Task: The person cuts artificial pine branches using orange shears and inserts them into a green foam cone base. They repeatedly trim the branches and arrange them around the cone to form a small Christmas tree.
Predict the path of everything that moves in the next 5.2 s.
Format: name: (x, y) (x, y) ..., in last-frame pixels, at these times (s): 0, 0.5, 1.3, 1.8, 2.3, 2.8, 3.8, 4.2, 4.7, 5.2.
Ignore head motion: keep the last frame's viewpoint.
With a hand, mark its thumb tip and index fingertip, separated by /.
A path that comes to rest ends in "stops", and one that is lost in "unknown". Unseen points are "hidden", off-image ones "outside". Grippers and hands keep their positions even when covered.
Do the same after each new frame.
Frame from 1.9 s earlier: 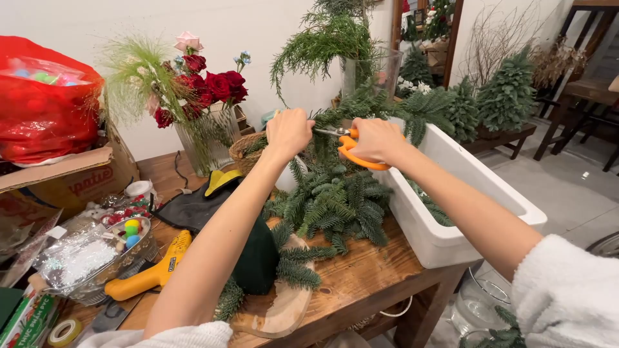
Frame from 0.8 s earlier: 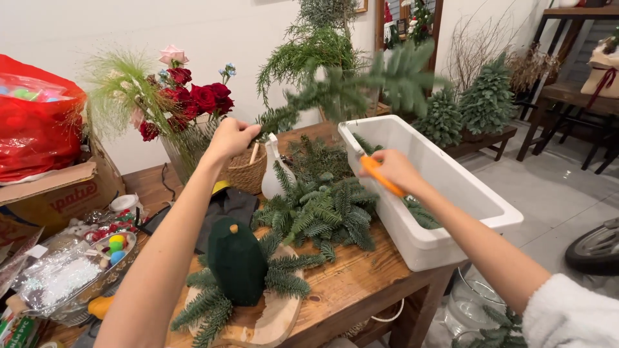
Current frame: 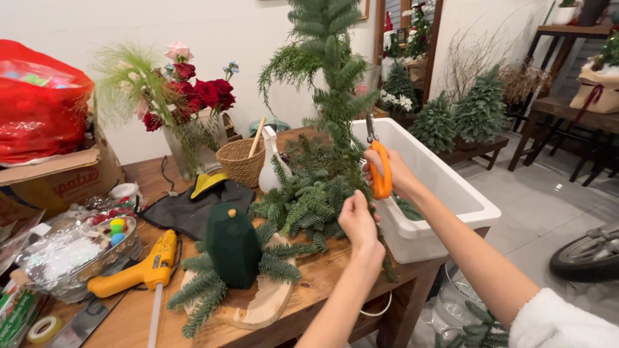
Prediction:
orange-handled shears: (378, 159) (395, 166) (604, 316) outside outside outside outside outside outside outside
large bushy fir branch: (340, 116) (346, 121) (608, 272) (574, 324) outside outside stops
left hand: (357, 192)/(368, 197) (385, 211)/(394, 211) (549, 341)/(546, 333) (520, 336)/(529, 292) outside (454, 343)/(455, 339) outside outside outside outside
right hand: (363, 152)/(363, 160) (373, 176)/(381, 164) (558, 312)/(584, 290) outside outside outside outside outside outside outside

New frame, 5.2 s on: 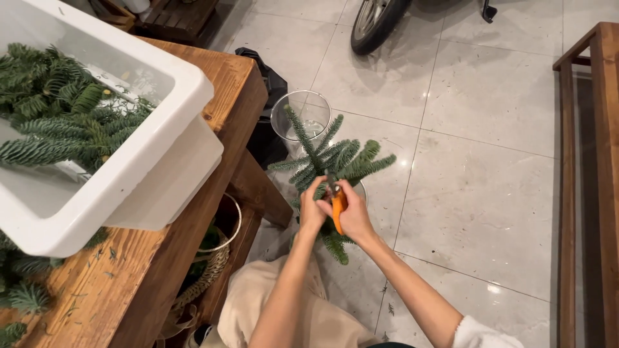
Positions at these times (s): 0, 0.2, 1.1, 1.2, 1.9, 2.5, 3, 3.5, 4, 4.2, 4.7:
orange-handled shears: (337, 201) (343, 217) (437, 154) (437, 148) (441, 176) (435, 171) (447, 207) (427, 225) (438, 234) (438, 234) (428, 223)
long fir branch with a slender tip: (350, 164) (335, 166) (354, 138) (356, 138) (382, 159) (378, 158) (391, 172) (394, 185) (412, 209) (411, 206) (409, 200)
blue-green fir branch with spreading shoots: (311, 159) (311, 159) (311, 159) (311, 159) (311, 159) (292, 167) (300, 165) (331, 184) (320, 205) (326, 201) (309, 175)
left hand: (331, 201)/(331, 181) (322, 172)/(317, 168) (337, 134)/(335, 129) (345, 134)/(342, 131) (292, 170)/(295, 165) (279, 182)/(274, 175) (302, 181)/(289, 173) (333, 221)/(326, 218) (311, 242)/(330, 240) (338, 230)/(335, 210) (300, 179)/(307, 192)
right hand: (316, 205)/(326, 189) (327, 223)/(335, 207) (405, 142)/(431, 139) (406, 138)/(429, 136) (421, 160)/(441, 170) (417, 159)/(434, 163) (428, 191)/(443, 197) (411, 212)/(422, 218) (428, 223)/(432, 226) (428, 222)/(429, 224) (412, 207)/(419, 211)

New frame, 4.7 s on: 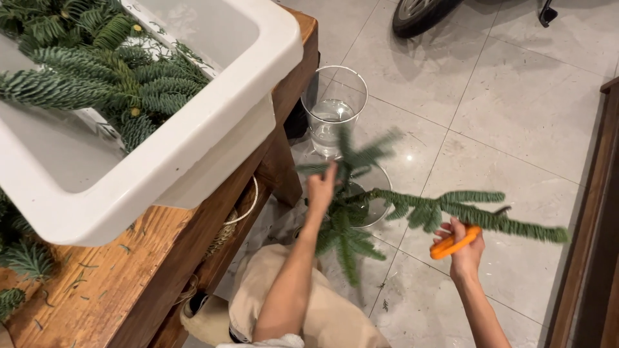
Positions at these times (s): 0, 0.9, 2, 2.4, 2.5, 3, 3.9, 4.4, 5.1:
orange-handled shears: (466, 237) (434, 265) (426, 268) (443, 259) (445, 251) (449, 219) (435, 213) (446, 211) (112, 166)
long fir branch with a slender tip: (445, 207) (450, 191) (450, 191) (450, 191) (450, 191) (463, 184) (452, 179) (419, 188) (419, 188)
blue-green fir branch with spreading shoots: (350, 164) (346, 155) (346, 156) (342, 151) stops
short blue-green fir sprig: hidden hidden hidden hidden hidden hidden hidden (432, 130) outside
left hand: (337, 166)/(339, 180) (323, 164)/(320, 164) (331, 173)/(328, 168) (362, 180)/(361, 172) (414, 177)/(418, 169) (474, 181)/(475, 164) (457, 164)/(452, 149) (450, 135)/(394, 116) outside
right hand: (453, 217)/(457, 222) (418, 265)/(421, 255) (409, 268)/(410, 263) (438, 242)/(421, 245) (450, 230)/(424, 234) (458, 196)/(428, 205) (428, 196)/(422, 206) (432, 189)/(418, 190) (22, 257)/(126, 132)

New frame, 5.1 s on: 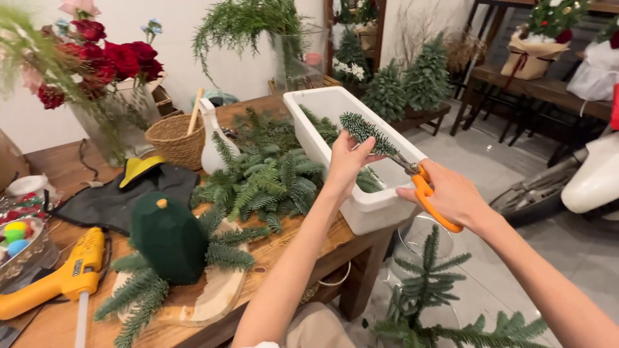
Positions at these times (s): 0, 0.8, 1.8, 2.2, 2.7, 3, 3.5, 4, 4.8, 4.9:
orange-handled shears: (423, 186) (420, 169) (420, 166) (423, 153) (425, 150) (424, 151) (425, 158) (310, 258) (299, 245) (299, 245)
short blue-green fir sprig: (368, 133) (359, 129) (361, 132) (350, 124) (360, 120) (364, 125) (364, 130) (214, 298) (175, 311) (174, 310)
left hand: (370, 138)/(364, 127) (362, 130)/(358, 130) (360, 137)/(358, 133) (351, 125)/(332, 127) (362, 122)/(353, 126) (365, 127)/(347, 126) (377, 132)/(359, 135) (212, 302)/(209, 294) (163, 324)/(159, 316) (172, 315)/(164, 304)
right hand: (396, 194)/(419, 182) (395, 176)/(425, 172) (401, 169)/(419, 174) (400, 156)/(429, 162) (400, 146)/(419, 164) (398, 154)/(430, 161) (407, 170)/(422, 161) (301, 282)/(314, 256) (183, 307)/(192, 289) (187, 305)/(189, 291)

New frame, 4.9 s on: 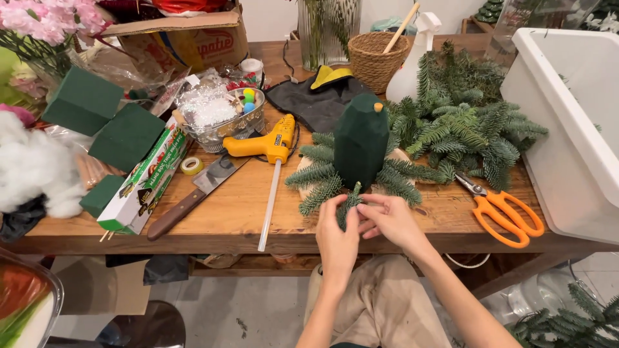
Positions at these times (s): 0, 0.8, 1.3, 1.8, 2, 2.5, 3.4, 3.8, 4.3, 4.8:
short blue-green fir sprig: (349, 206) (349, 203) (349, 199) (349, 196) (349, 194) (349, 191) hidden hidden (350, 205) (350, 205)
left hand: (352, 209)/(347, 197) (359, 210)/(342, 200) (350, 209)/(342, 199) (348, 212)/(341, 199) (349, 208)/(341, 196) (349, 198)/(345, 197) (353, 191)/(358, 184) (383, 199)/(354, 177) (327, 233)/(345, 221) (258, 196)/(266, 191)
right hand: (359, 208)/(358, 197) (355, 151)/(397, 99) (344, 154)/(378, 106) (344, 150)/(378, 105) (345, 151)/(377, 106) (345, 151)/(377, 106) (347, 150)/(379, 105) (347, 153)/(379, 107) (401, 140)/(420, 113) (423, 203)/(421, 198)

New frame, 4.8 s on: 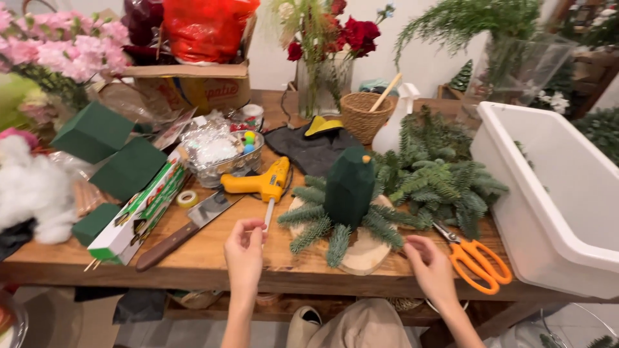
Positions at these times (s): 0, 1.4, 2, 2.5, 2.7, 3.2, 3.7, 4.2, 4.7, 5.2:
orange-handled shears: (469, 256) (469, 256) (469, 256) (490, 226) (491, 213) (485, 262) (481, 263) stops
fan-shaped fir sprig: hidden (463, 181) (462, 150) (454, 119) (450, 110) (466, 79) (503, 165) (491, 186) stops
light green fir sprig: (430, 179) (430, 179) (430, 179) (430, 179) (430, 179) (430, 179) (430, 179) (430, 179) (440, 187) (427, 162)
left hand: (257, 230)/(265, 226) (450, 171)/(450, 158) (442, 152)/(443, 149) (452, 131)/(443, 129) (448, 125)/(442, 124) (455, 103)/(451, 100) (483, 175)/(477, 170) (450, 208)/(440, 185) (454, 168)/(454, 153) (414, 140)/(412, 146)
right hand: (406, 246)/(404, 241) (470, 263)/(476, 243) (469, 261)/(477, 241) (492, 235)/(500, 218) (494, 223)/(500, 205) (485, 266)/(484, 252) (482, 269)/(481, 253) (476, 269)/(478, 254) stops

